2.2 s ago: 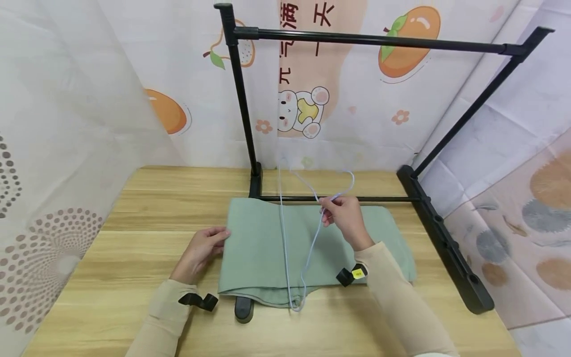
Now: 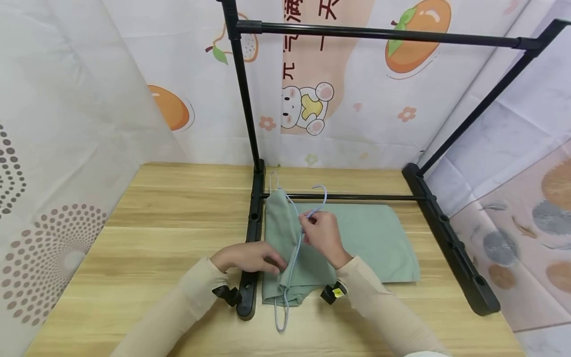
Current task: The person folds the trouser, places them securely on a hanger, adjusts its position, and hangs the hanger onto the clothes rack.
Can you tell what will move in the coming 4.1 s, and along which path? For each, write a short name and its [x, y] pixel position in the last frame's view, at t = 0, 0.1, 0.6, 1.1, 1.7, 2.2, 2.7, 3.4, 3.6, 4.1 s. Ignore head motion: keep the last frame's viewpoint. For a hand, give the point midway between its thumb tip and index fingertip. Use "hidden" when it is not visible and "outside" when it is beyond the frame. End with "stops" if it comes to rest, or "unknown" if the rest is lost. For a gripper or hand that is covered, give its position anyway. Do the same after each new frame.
light blue wire hanger: [298, 224] [299, 224] [300, 225] [299, 225] [296, 224] [293, 224] [286, 224] [272, 226] [266, 223] [249, 225]
left hand: [281, 274] [283, 277] [280, 236] [278, 222] [270, 214] [270, 212] [258, 201] [250, 202] [247, 202] [243, 202]
right hand: [297, 220] [297, 220] [299, 221] [297, 222] [291, 231] [284, 247] [278, 254] [268, 259] [262, 259] [247, 260]

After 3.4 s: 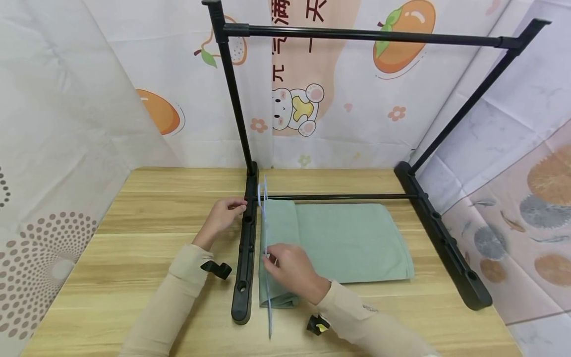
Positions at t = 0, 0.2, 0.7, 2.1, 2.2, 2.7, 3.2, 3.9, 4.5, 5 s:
green trousers: [332, 245] [332, 245] [332, 245] [332, 245] [332, 245] [332, 245] [337, 243] [333, 242] [311, 241] [294, 238]
light blue wire hanger: [265, 228] [258, 225] [242, 228] [228, 231] stops
right hand: [261, 262] [255, 262] [241, 263] [237, 264] [241, 261] [275, 236] [294, 233] [275, 236] [249, 225] [281, 205]

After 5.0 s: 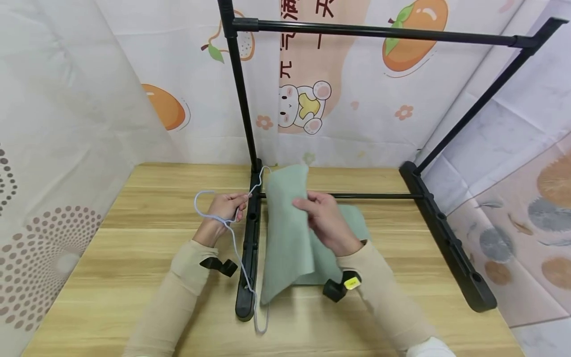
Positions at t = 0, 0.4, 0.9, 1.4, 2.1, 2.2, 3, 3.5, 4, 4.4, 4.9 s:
green trousers: [302, 238] [314, 237] [325, 243] [323, 248] stops
light blue wire hanger: [232, 226] [230, 224] [239, 219] [244, 222] [250, 220] stops
left hand: [245, 196] [245, 194] [253, 193] [261, 195] [265, 196] stops
right hand: [288, 204] [333, 205] [358, 223] [355, 234] [364, 225] [365, 230] [369, 246] [338, 251] [341, 226] [339, 226] [332, 261]

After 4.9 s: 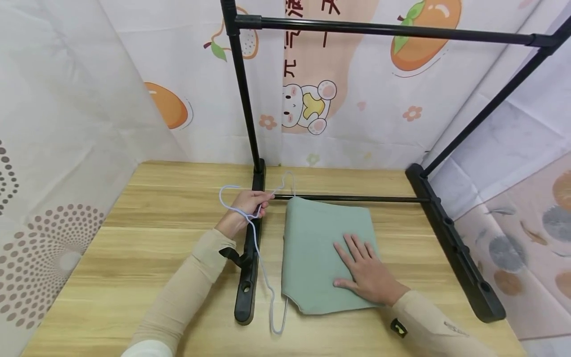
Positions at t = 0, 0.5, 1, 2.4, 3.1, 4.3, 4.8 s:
right hand: [334, 265] [283, 236] [285, 222] [338, 269] [336, 267] [280, 263] [259, 264]

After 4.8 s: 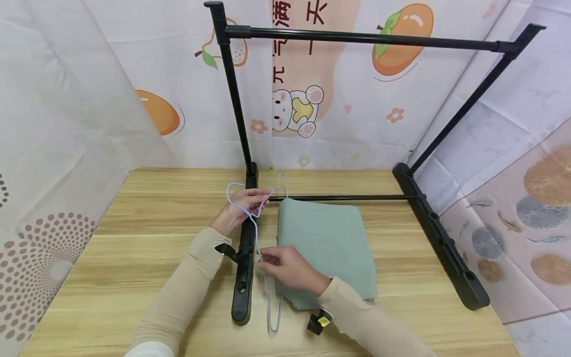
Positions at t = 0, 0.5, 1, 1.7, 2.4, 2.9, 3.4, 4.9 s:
green trousers: [326, 252] [326, 252] [327, 251] [308, 269] [285, 248] [298, 223] [320, 189] hidden
light blue wire hanger: [256, 219] [261, 217] [267, 211] [274, 180] [295, 113] [317, 107] [332, 83] hidden
left hand: [265, 196] [270, 196] [275, 190] [271, 168] [265, 124] [273, 113] [282, 97] unknown
right hand: [254, 262] [256, 262] [261, 254] [272, 231] [302, 183] [331, 158] [367, 119] unknown

